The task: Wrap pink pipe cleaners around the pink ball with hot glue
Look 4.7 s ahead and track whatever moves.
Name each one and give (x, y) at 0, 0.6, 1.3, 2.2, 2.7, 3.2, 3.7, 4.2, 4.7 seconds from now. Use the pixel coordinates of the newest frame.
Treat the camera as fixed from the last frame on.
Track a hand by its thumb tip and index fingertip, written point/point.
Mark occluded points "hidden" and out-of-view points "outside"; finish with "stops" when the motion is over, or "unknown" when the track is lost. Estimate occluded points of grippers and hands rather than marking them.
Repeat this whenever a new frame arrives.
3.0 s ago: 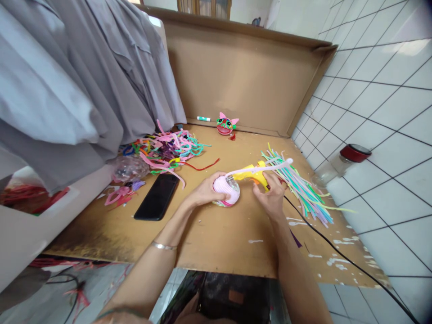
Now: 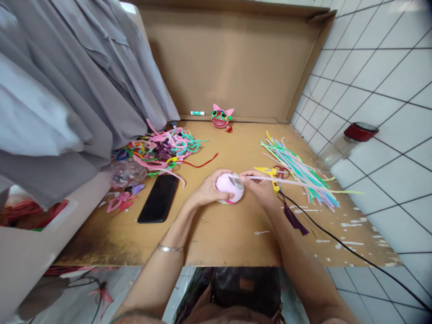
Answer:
left hand: (232, 197)/(231, 174) (233, 197)/(232, 175) (233, 197)/(232, 175) (231, 177)/(232, 174) (229, 179)/(232, 174) (229, 178)/(231, 174) (227, 176)/(231, 175) stops
right hand: (240, 177)/(239, 179) (240, 183)/(240, 184) (239, 185)/(239, 187) stops

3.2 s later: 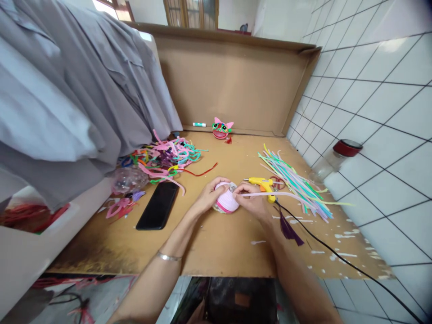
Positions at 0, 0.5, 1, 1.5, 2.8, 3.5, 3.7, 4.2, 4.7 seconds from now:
left hand: (227, 187)/(229, 184) (226, 185)/(229, 184) (225, 187)/(229, 184) (224, 186)/(229, 184) (226, 183)/(226, 186) (231, 204)/(229, 184) stops

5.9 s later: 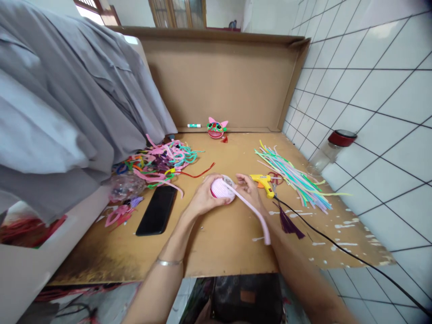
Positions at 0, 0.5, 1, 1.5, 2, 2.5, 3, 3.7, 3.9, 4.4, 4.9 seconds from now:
light pink pipe cleaner: (252, 207) (188, 210) (205, 219) (191, 209) (195, 210) (203, 216) (190, 198) (195, 196) (203, 195) (210, 186) (216, 179)
right hand: (234, 185)/(235, 177) (227, 190)/(227, 178) (224, 194)/(225, 178) (231, 197)/(226, 177) (229, 196)/(226, 178) (225, 195)/(226, 178) (226, 192)/(225, 178) (232, 189)/(226, 179) (234, 188)/(227, 178) (238, 187)/(233, 180) (234, 262)/(220, 251)

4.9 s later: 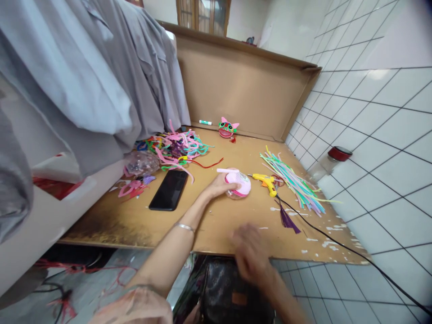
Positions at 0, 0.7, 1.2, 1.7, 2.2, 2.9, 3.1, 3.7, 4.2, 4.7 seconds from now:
yellow hot glue gun: (267, 181) (267, 181) (267, 181) (263, 179) (272, 172) (263, 174) stops
light pink pipe cleaner: (226, 171) (220, 171) (225, 184) (229, 192) (222, 192) (213, 191) (207, 170) (205, 180) (209, 174) (208, 182)
right hand: (238, 244)/(227, 233) (215, 277)/(220, 272) (273, 191)/(272, 188) (262, 183)/(272, 181) (270, 177)/(276, 175) (266, 180)/(268, 178) stops

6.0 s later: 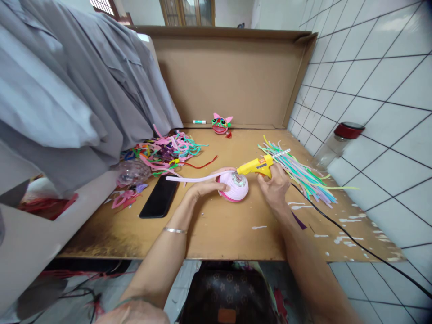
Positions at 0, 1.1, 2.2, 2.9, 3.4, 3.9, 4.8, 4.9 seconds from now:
yellow hot glue gun: (258, 166) (260, 164) (269, 172) (274, 164) (264, 169) (278, 165) (278, 175) (278, 175)
light pink pipe cleaner: (198, 180) (199, 181) (202, 178) (201, 177) (200, 177) (200, 177) (204, 175) (228, 154)
right hand: (262, 174)/(263, 173) (262, 172)/(265, 171) (269, 175)/(277, 172) (274, 168)/(284, 166) (264, 174)/(271, 168) (275, 170)/(286, 165) (220, 173)/(219, 168) (227, 166)/(227, 171)

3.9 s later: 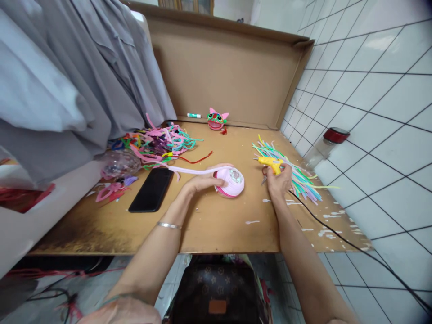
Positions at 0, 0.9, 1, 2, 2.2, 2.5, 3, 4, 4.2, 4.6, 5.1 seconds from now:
yellow hot glue gun: (271, 164) (272, 173) stops
light pink pipe cleaner: (196, 172) (201, 169) (227, 150) (268, 185) (266, 191) (262, 196) (260, 198) stops
right hand: (269, 168)/(278, 164) (218, 168)/(217, 163) (226, 161)/(224, 167) (242, 176)/(240, 180) (242, 177)/(242, 183) (243, 179)/(242, 185) (240, 181)/(239, 186) stops

